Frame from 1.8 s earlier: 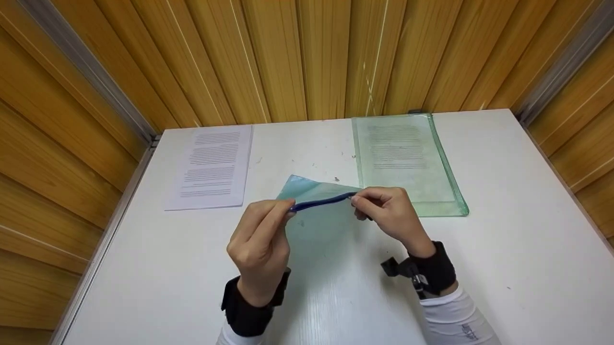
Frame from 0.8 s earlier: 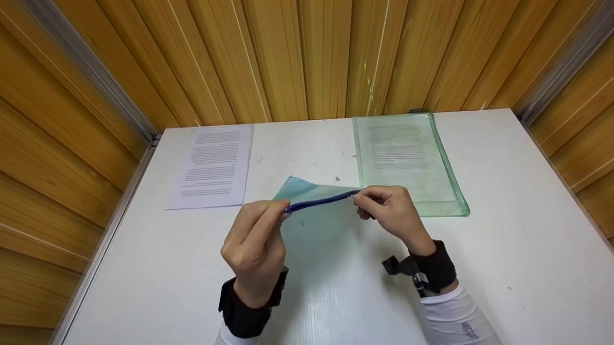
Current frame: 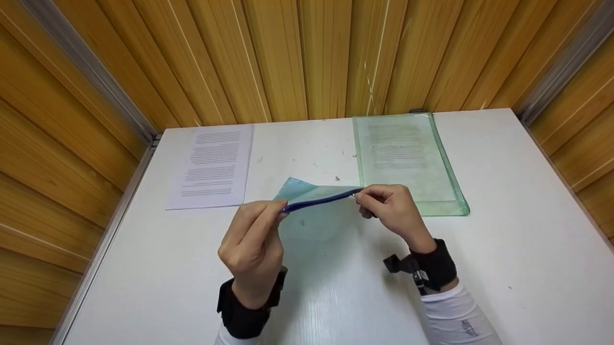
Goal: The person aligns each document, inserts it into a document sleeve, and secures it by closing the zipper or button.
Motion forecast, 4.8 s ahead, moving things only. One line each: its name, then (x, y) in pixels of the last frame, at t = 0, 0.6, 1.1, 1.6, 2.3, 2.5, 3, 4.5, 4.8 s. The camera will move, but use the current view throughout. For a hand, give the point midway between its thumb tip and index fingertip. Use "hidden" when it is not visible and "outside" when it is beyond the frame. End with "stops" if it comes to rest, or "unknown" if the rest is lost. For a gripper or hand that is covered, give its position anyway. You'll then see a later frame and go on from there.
left hand: (289, 208) (286, 207) (281, 208) (282, 207) (277, 208) stops
right hand: (361, 203) (363, 201) (366, 201) (367, 200) (370, 201) (371, 200) (373, 200) (381, 200) (382, 199)

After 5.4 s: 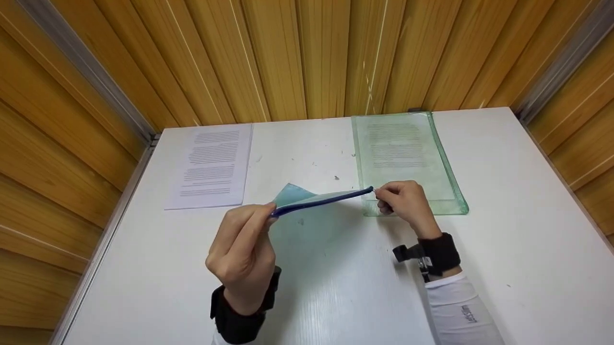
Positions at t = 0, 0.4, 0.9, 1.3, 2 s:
left hand: (276, 211) (276, 211) (278, 212) (282, 213) (291, 214)

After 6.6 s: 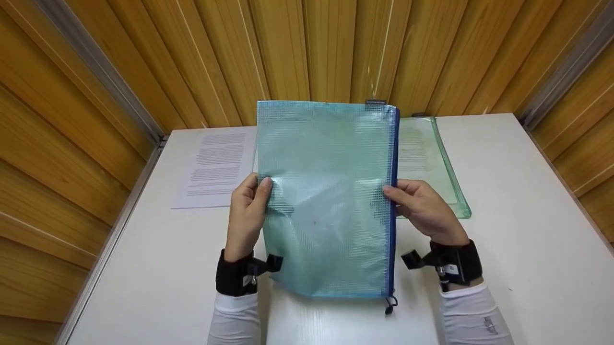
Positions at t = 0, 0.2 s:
right hand: (383, 194) (387, 217)

